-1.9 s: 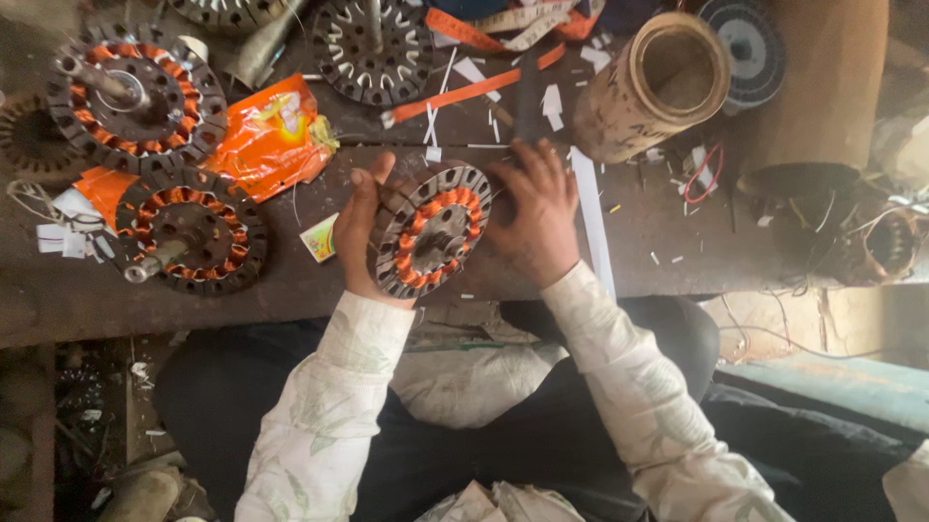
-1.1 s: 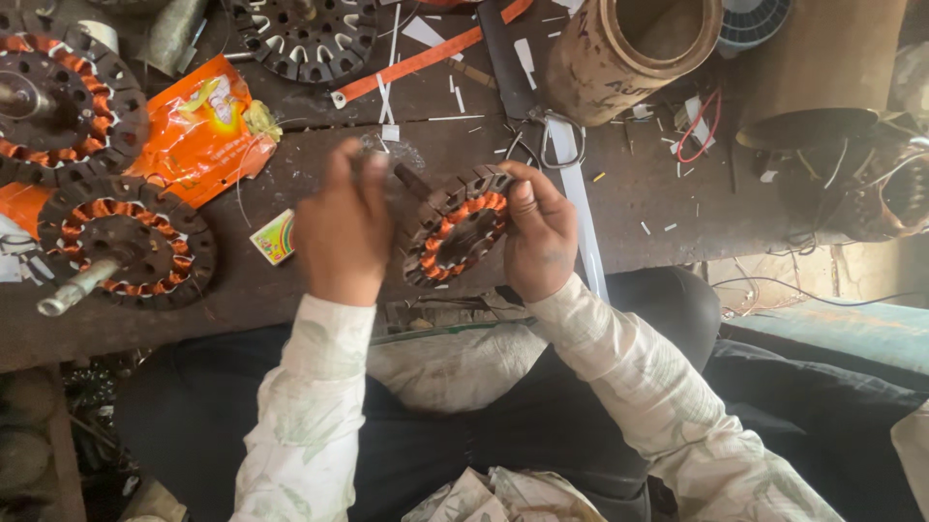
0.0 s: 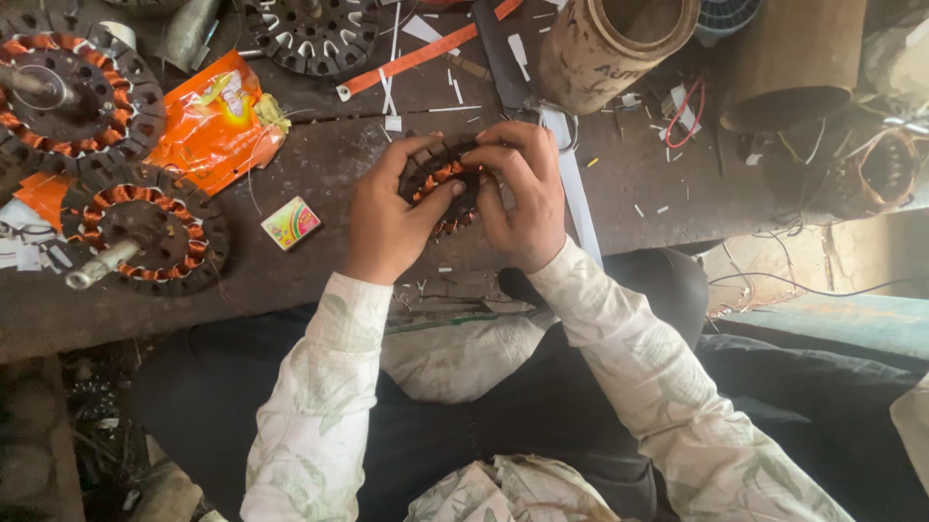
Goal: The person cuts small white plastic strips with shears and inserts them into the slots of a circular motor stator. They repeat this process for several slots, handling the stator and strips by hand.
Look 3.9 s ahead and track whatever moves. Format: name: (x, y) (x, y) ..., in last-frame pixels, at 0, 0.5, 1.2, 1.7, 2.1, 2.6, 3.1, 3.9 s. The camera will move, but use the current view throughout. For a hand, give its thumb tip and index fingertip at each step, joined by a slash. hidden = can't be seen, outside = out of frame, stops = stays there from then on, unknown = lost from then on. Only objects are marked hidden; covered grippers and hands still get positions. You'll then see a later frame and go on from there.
copper-wound motor stator: (443, 186) (443, 181) (440, 153) (455, 177) (455, 190) stops
left hand: (456, 186)/(436, 139) (461, 192)/(441, 146) (427, 182)/(411, 178) (438, 181)/(419, 174) (427, 155)/(428, 137) (413, 154)/(414, 144) (368, 131)/(388, 136) (430, 187)/(415, 172)
right hand: (490, 177)/(476, 154) (488, 189)/(466, 166) (467, 190)/(440, 167) (528, 127)/(524, 101) (556, 181)/(588, 162) (571, 179)/(596, 136) (583, 153)/(603, 112) (583, 150)/(587, 118)

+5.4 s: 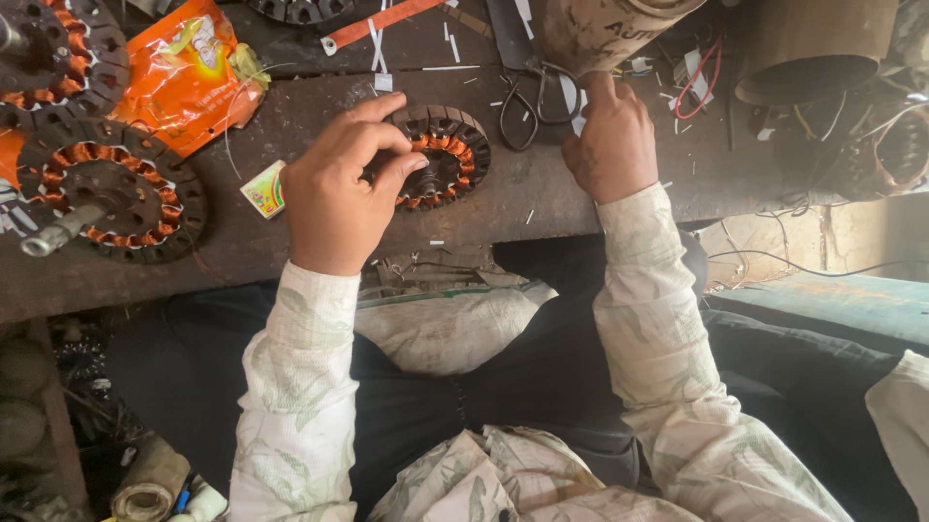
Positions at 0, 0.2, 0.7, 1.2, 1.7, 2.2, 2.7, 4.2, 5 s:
long white plastic strip: (578, 116) (578, 116) (578, 116) (601, 183) (558, 128) (527, 220) (465, 108) outside outside
large metal shears: (523, 61) (523, 61) (523, 61) (523, 61) (523, 61) (523, 61) (523, 61) (362, 174) (367, 166)
left hand: (421, 154)/(394, 148) (421, 154)/(396, 145) (422, 154)/(399, 143) (419, 156)/(395, 149) (429, 166)/(378, 89) (487, 171)/(485, 160) (408, 150)/(390, 130) (207, 29)/outside (246, 55)/(236, 18)
right hand: (573, 138)/(587, 86) (573, 140)/(585, 88) (574, 141)/(584, 88) (578, 143)/(598, 106) (582, 163)/(569, 133) (562, 234)/(540, 214) (563, 100)/(555, 43) (428, 315)/(383, 207) (390, 275)/(372, 185)

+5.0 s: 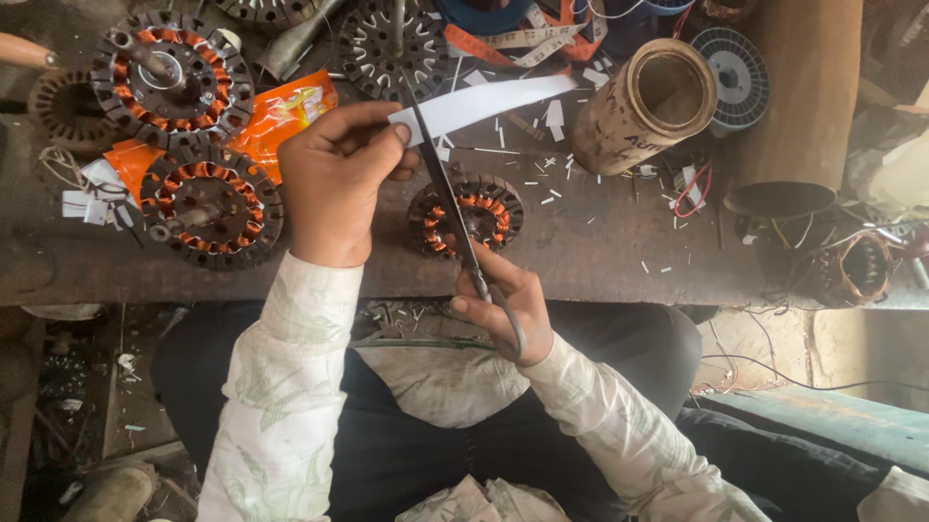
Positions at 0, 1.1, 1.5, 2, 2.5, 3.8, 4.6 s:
long white plastic strip: (482, 101) (459, 101) stops
left hand: (397, 133)/(395, 110) (397, 128)/(384, 101) (398, 132)/(385, 106) (395, 130)/(382, 103) (387, 131)/(377, 107) (387, 130)/(384, 107) (393, 134)/(385, 116)

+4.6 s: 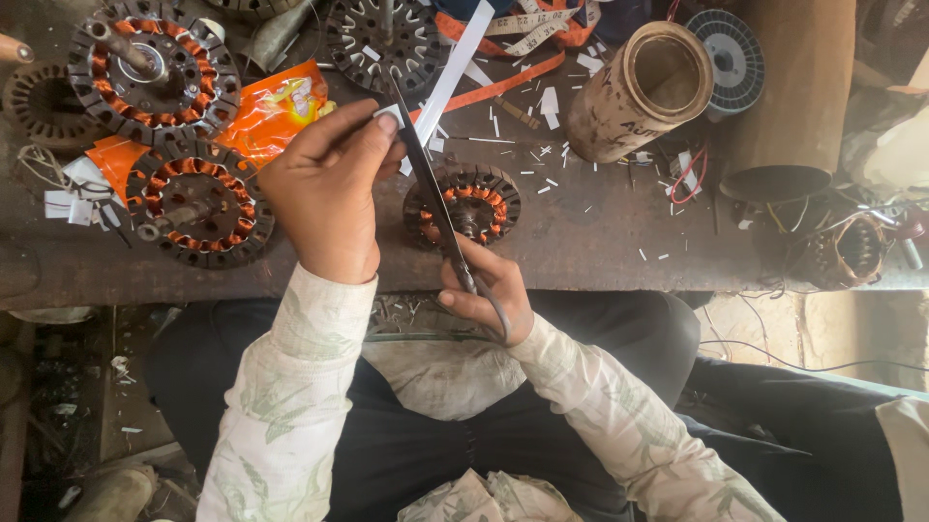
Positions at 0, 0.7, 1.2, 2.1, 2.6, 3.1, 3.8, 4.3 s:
large metal shears: (443, 215) (448, 213) (556, 157) (546, 172) stops
small cut white plastic piece: (389, 116) (388, 115) (379, 119) (478, 207) (524, 249) (518, 248) (549, 229) hidden
left hand: (383, 123)/(374, 104) (382, 123)/(371, 101) (374, 123)/(367, 106) (520, 224)/(519, 211) (512, 254)/(512, 242) (510, 248)/(506, 242) (507, 240)/(501, 225) (523, 247)/(521, 228)
right hand: (443, 302)/(437, 230) (446, 295)/(443, 230) (552, 201)/(582, 159) (534, 231)/(550, 212) (526, 248)/(541, 241) (529, 246)/(535, 237) (549, 237)/(559, 224) (529, 235)/(549, 228)

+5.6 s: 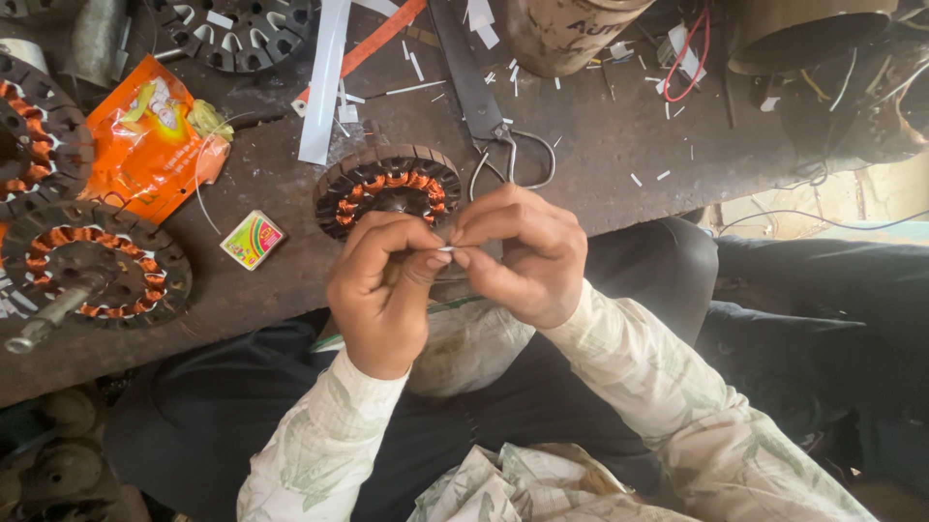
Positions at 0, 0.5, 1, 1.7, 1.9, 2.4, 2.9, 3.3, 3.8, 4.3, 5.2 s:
copper-wound motor stator: (388, 193) (388, 193) (393, 218) (383, 245) (383, 248) (388, 224) (387, 203) (387, 209) (382, 227) (393, 236) (392, 235)
small cut white plastic piece: (446, 249) (470, 220) (450, 200) hidden hidden hidden hidden hidden (418, 231) (406, 248) (411, 245)
left hand: (444, 250)/(431, 244) (417, 239)/(407, 225) (395, 224)/(363, 188) (402, 263)/(362, 240) (401, 262)/(362, 239) (380, 228)/(344, 202) (374, 206)/(364, 202) (379, 222)/(370, 217) (375, 248)/(377, 245) (390, 255)/(392, 250) (396, 254)/(391, 253)
right hand: (463, 257)/(465, 238) (479, 221)/(479, 206) (464, 202)/(459, 187) (440, 246)/(419, 234) (440, 250)/(418, 236) (439, 225)/(416, 210) (430, 205)/(403, 186) (436, 224)/(405, 203) (437, 230)/(438, 222) (418, 253)/(417, 248) (428, 240)/(426, 238)

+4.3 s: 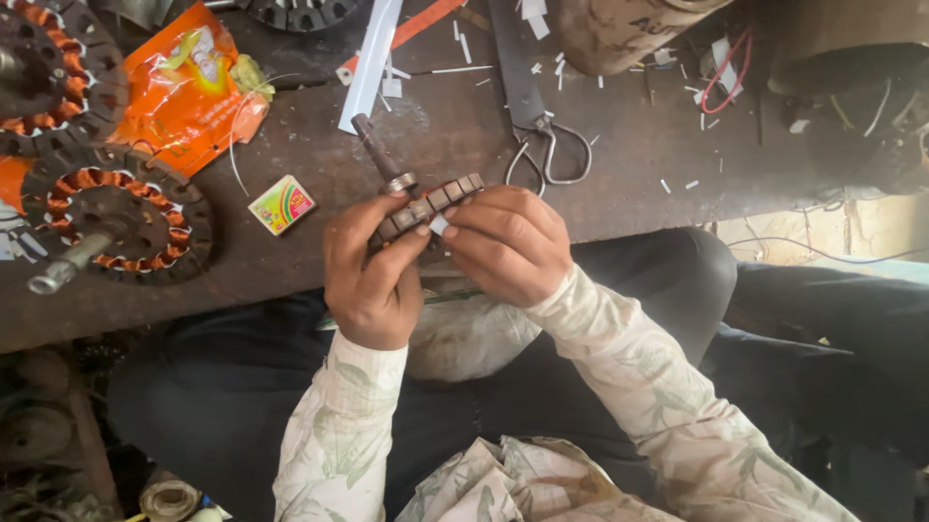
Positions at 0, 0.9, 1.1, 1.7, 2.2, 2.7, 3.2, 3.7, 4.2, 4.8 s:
copper-wound motor stator: (424, 212) (422, 210) (422, 210) (435, 210) (421, 184) (413, 177) (431, 184) (440, 186) (441, 188) (450, 187)
small cut white plastic piece: (438, 225) (442, 222) (438, 219) (449, 216) (464, 190) (478, 165) (453, 214) (454, 204) (449, 208) (457, 202)
left hand: (416, 232)/(423, 225) (423, 231)/(421, 228) (425, 231)/(424, 228) (433, 239)/(441, 226) (406, 198)/(395, 194) (401, 187)/(381, 180) (430, 198)/(399, 154) (430, 209)/(419, 168) (431, 212)/(422, 175) (442, 213)/(428, 177)
right hand: (447, 232)/(453, 225) (458, 220)/(461, 216) (457, 222)/(454, 215) (463, 228)/(461, 215) (505, 185)/(494, 171) (495, 175)/(496, 162) (463, 215)/(466, 214) (462, 220)/(461, 209) (463, 225)/(454, 214) (477, 212)/(469, 203)

